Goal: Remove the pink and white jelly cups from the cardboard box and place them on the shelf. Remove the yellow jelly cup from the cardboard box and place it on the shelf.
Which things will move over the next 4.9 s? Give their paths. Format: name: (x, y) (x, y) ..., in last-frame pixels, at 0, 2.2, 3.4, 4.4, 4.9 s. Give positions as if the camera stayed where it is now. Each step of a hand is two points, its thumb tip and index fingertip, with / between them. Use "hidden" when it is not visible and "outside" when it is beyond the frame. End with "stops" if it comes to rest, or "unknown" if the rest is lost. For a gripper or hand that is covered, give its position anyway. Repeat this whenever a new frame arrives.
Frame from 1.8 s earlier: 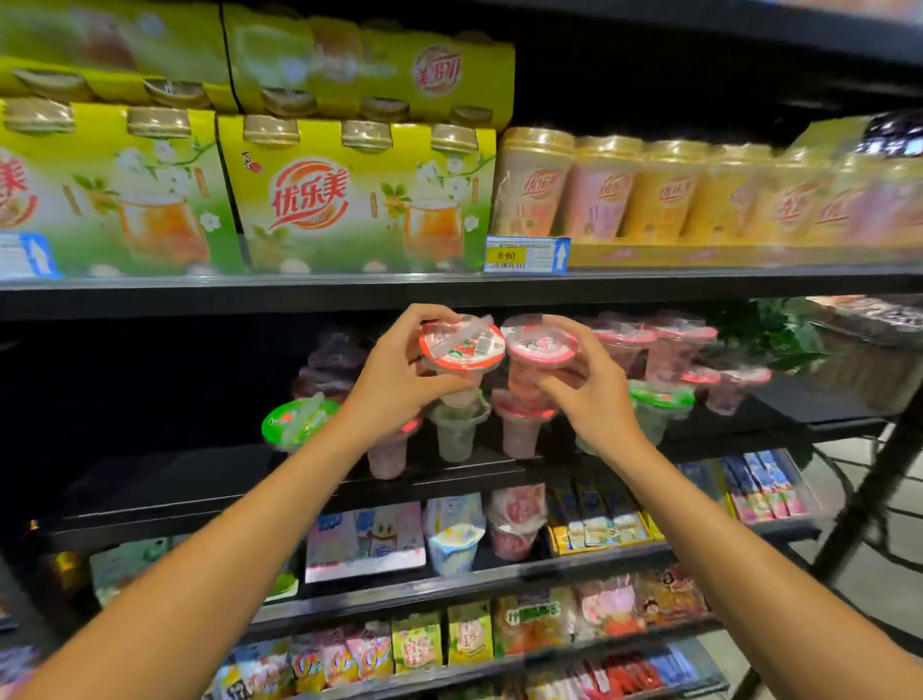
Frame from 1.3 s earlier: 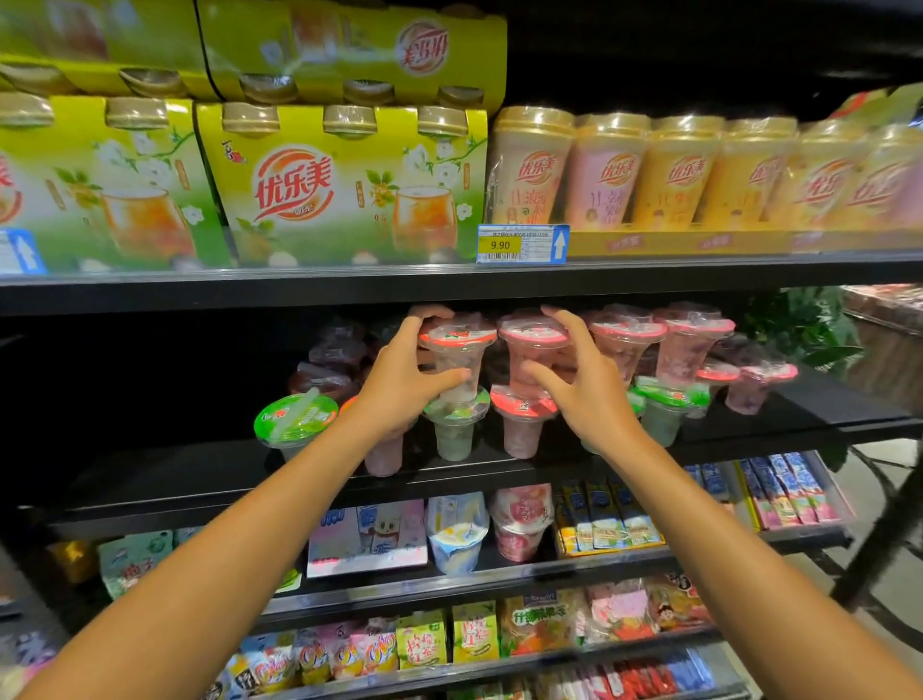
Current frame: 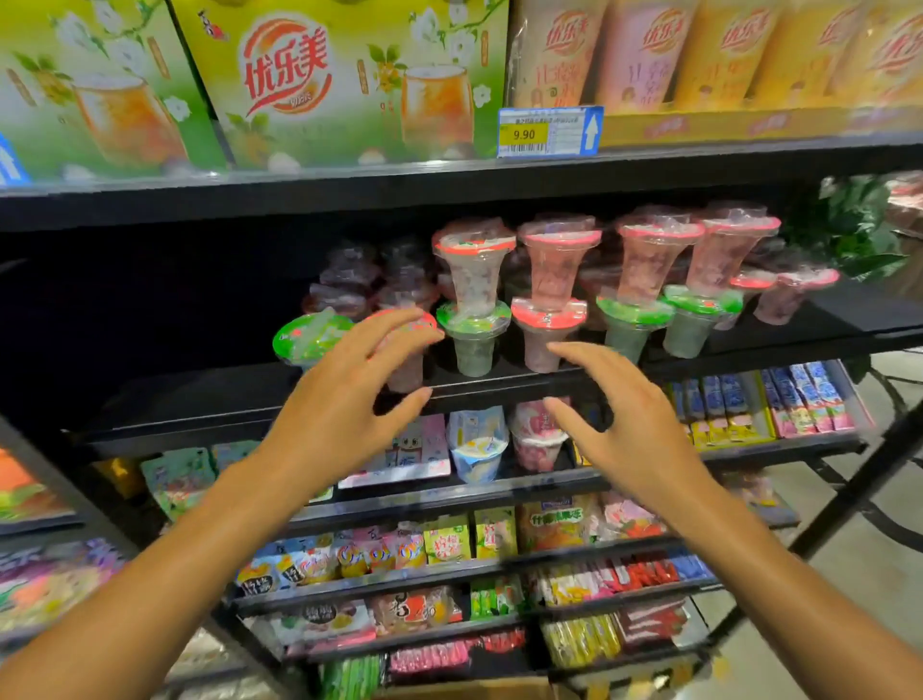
left hand: (426, 392)/(437, 329) outside outside outside outside
right hand: (550, 402)/(551, 346) outside outside outside outside

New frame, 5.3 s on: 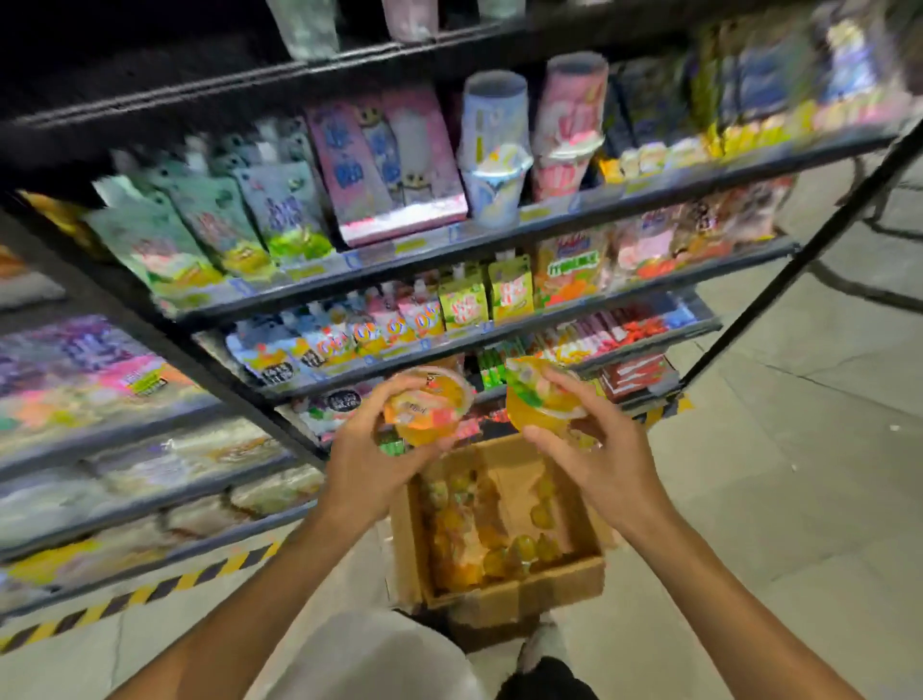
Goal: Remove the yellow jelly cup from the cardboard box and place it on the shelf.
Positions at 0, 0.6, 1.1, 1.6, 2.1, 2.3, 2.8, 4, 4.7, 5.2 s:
orange-yellow jelly cup: (427, 406) (75, 176) outside (57, 13) outside outside outside outside stops
yellow jelly cup: (541, 398) (275, 130) outside outside outside outside outside stops
left hand: (453, 442)/(428, 387) (140, 212)/(40, 122) (25, 35)/outside (78, 33)/outside (101, 55)/outside (101, 38)/(97, 48) outside (246, 350)/(239, 290) (452, 557)/(456, 515) (487, 561)/(488, 544)
right hand: (528, 434)/(542, 373) (261, 186)/(242, 64) (96, 35)/outside (141, 27)/outside (114, 38)/outside (131, 23)/(182, 37) (147, 8)/outside (290, 325)/(276, 274) (550, 531)/(551, 510) (537, 540)/(541, 535)

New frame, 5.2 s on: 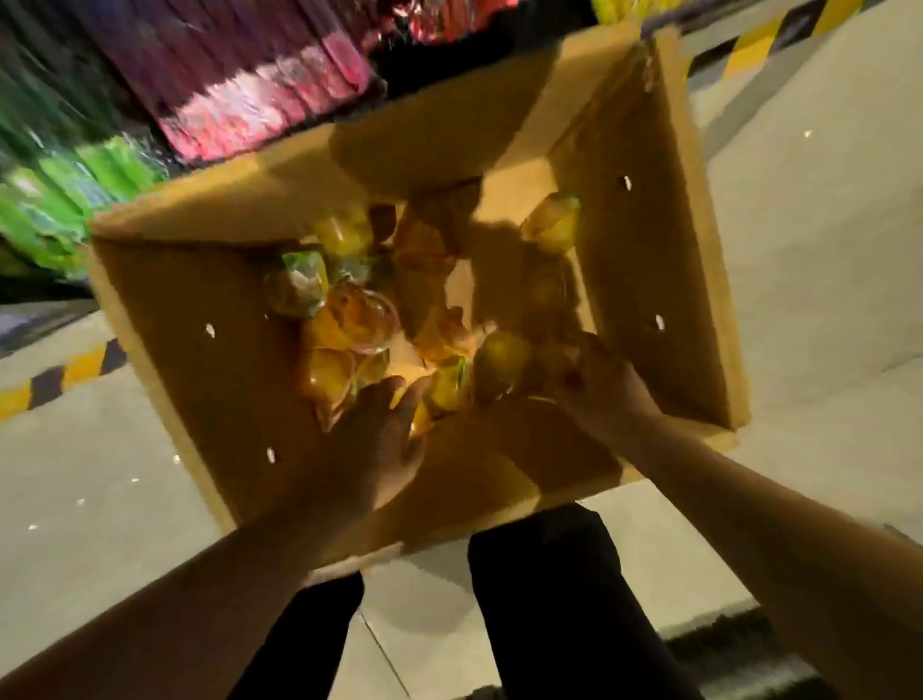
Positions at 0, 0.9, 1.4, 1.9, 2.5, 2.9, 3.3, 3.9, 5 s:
orange-yellow jelly cup: (443, 336) (448, 338) (372, 423) hidden hidden hidden hidden hidden hidden
yellow jelly cup: (552, 368) (545, 339) (612, 387) hidden hidden hidden hidden hidden hidden
left hand: (422, 439)/(426, 387) (449, 364)/(443, 320) (436, 470)/(377, 356) unknown
right hand: (548, 378)/(553, 355) (521, 355)/(541, 328) (533, 446)/(616, 348) unknown

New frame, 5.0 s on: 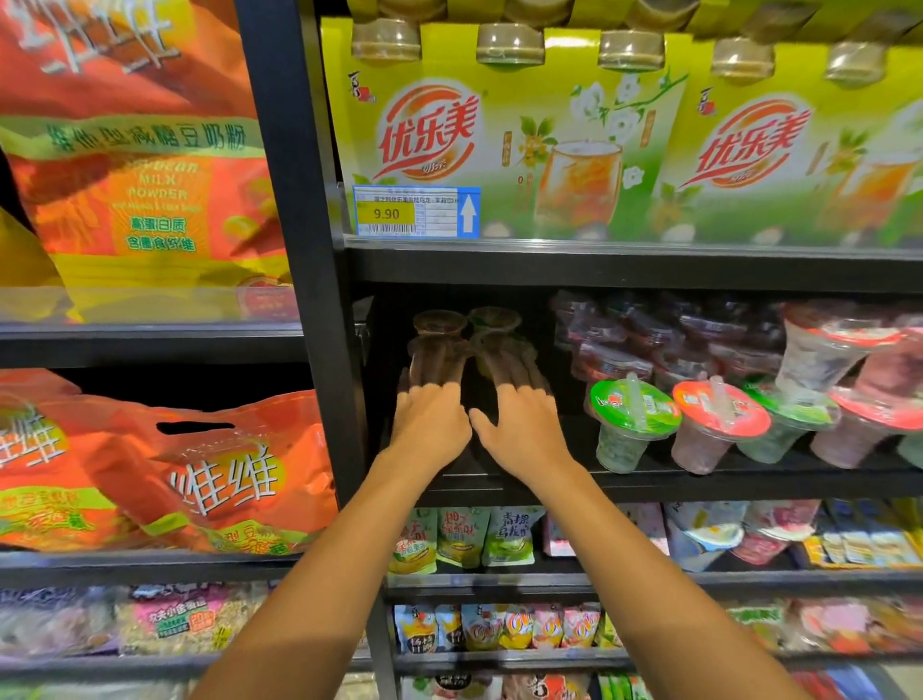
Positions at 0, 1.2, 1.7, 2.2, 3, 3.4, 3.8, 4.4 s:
yellow jelly cup: outside outside outside outside outside outside outside (581, 676)
left hand: (458, 407)/(452, 399) outside unknown
right hand: (475, 411)/(494, 407) outside unknown

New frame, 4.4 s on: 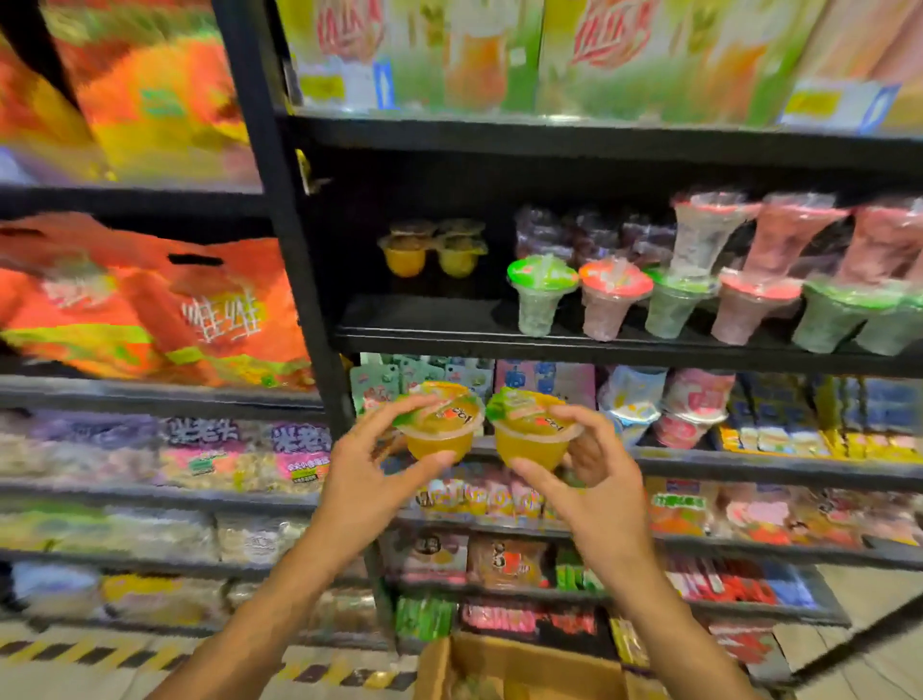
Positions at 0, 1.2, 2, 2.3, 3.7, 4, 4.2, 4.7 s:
yellow jelly cup: (440, 420) (404, 279) stops
yellow jelly cup: (532, 429) (453, 281) stops
left hand: (449, 457)/(438, 402) (416, 290)/(398, 266) (407, 306)/(396, 266) (422, 402)/(425, 363) unknown
right hand: (517, 472)/(549, 420) (435, 295)/(471, 278) (430, 313)/(463, 266) (462, 414)/(466, 371) outside outside unknown

